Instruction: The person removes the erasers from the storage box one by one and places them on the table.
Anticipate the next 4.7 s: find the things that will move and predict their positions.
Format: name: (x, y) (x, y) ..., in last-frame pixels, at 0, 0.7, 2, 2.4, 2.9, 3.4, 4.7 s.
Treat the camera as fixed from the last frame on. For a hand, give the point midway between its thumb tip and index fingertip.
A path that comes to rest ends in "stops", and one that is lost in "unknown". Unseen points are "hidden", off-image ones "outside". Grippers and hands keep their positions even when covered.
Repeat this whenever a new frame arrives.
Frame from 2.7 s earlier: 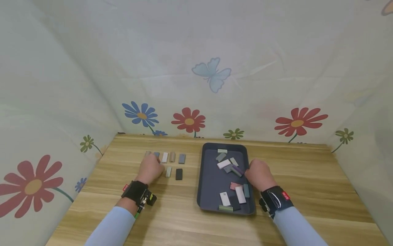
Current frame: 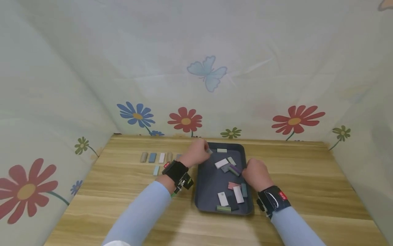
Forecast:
gray-green eraser: (209, 151) hidden hidden (149, 169) stops
plain white eraser: (221, 163) (221, 163) (221, 163) (221, 163) (221, 163) (225, 162) (166, 146)
left hand: (210, 153) (159, 153) (181, 141) (215, 147) (224, 159) (225, 164) (172, 146)

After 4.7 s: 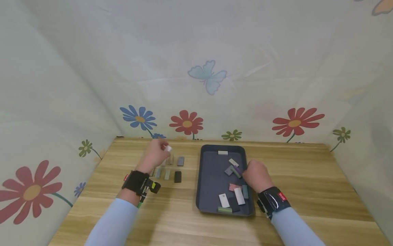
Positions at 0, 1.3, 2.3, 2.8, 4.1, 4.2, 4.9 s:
plain white eraser: (168, 148) hidden (141, 171) stops
white eraser with small logo: (224, 200) (224, 200) (224, 200) (224, 200) hidden hidden (263, 155)
left hand: (174, 148) (148, 169) (201, 168) stops
right hand: (248, 172) (247, 172) (247, 171) (223, 181) (217, 184) (217, 185) (263, 155)

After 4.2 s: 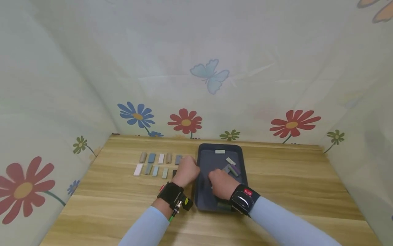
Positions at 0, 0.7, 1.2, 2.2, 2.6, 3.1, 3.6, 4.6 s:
white eraser with small logo: hidden (262, 156) hidden hidden (274, 164) stops
green and blue eraser: (223, 206) (223, 206) (223, 206) (223, 206) (222, 205) (220, 205) (219, 204) (284, 157)
right hand: (216, 184) (261, 155) (272, 159) (251, 157) (221, 197) (223, 202) (223, 200) (283, 152)

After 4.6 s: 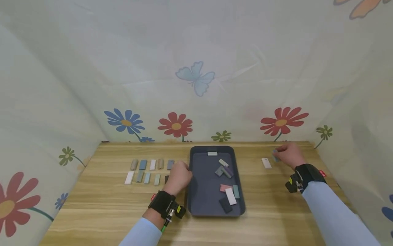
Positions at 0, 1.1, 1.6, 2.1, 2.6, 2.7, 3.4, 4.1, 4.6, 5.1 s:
purple and green eraser: (227, 172) (227, 172) (227, 172) hidden hidden hidden (238, 150) (290, 145) (288, 154) (287, 155)
right hand: (274, 150) (277, 156) (263, 147) (223, 163) (227, 169) (227, 169) (236, 151) (287, 145) (288, 153) (287, 153)

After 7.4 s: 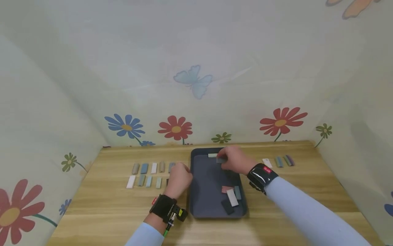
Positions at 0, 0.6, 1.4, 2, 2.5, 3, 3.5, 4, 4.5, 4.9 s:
dark gray eraser: (220, 160) (286, 144) (297, 157) stops
pale green eraser: (227, 164) (227, 164) (227, 164) (227, 164) (227, 164) hidden hidden hidden (241, 150) (289, 143)
right hand: (222, 161) (284, 145) (297, 158) (278, 145) (228, 158) (224, 161) (223, 161) (223, 167) (242, 150) (288, 143)

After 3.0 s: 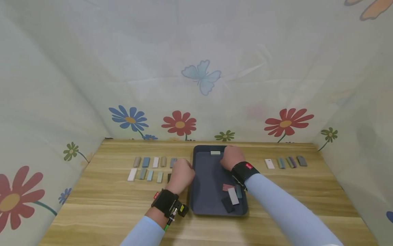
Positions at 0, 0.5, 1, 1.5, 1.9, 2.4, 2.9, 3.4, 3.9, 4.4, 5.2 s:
pale green eraser: hidden hidden hidden (245, 149) (294, 144) (310, 156) (309, 158) (309, 160) stops
pale green eraser: (216, 152) (216, 152) (216, 152) (216, 152) (216, 152) (216, 152) (216, 152) (216, 152) (216, 152) (212, 154) (212, 160)
right hand: (227, 159) (225, 159) (225, 165) (246, 149) (293, 144) (308, 154) (309, 156) (285, 142) (217, 151) (213, 153) (215, 158)

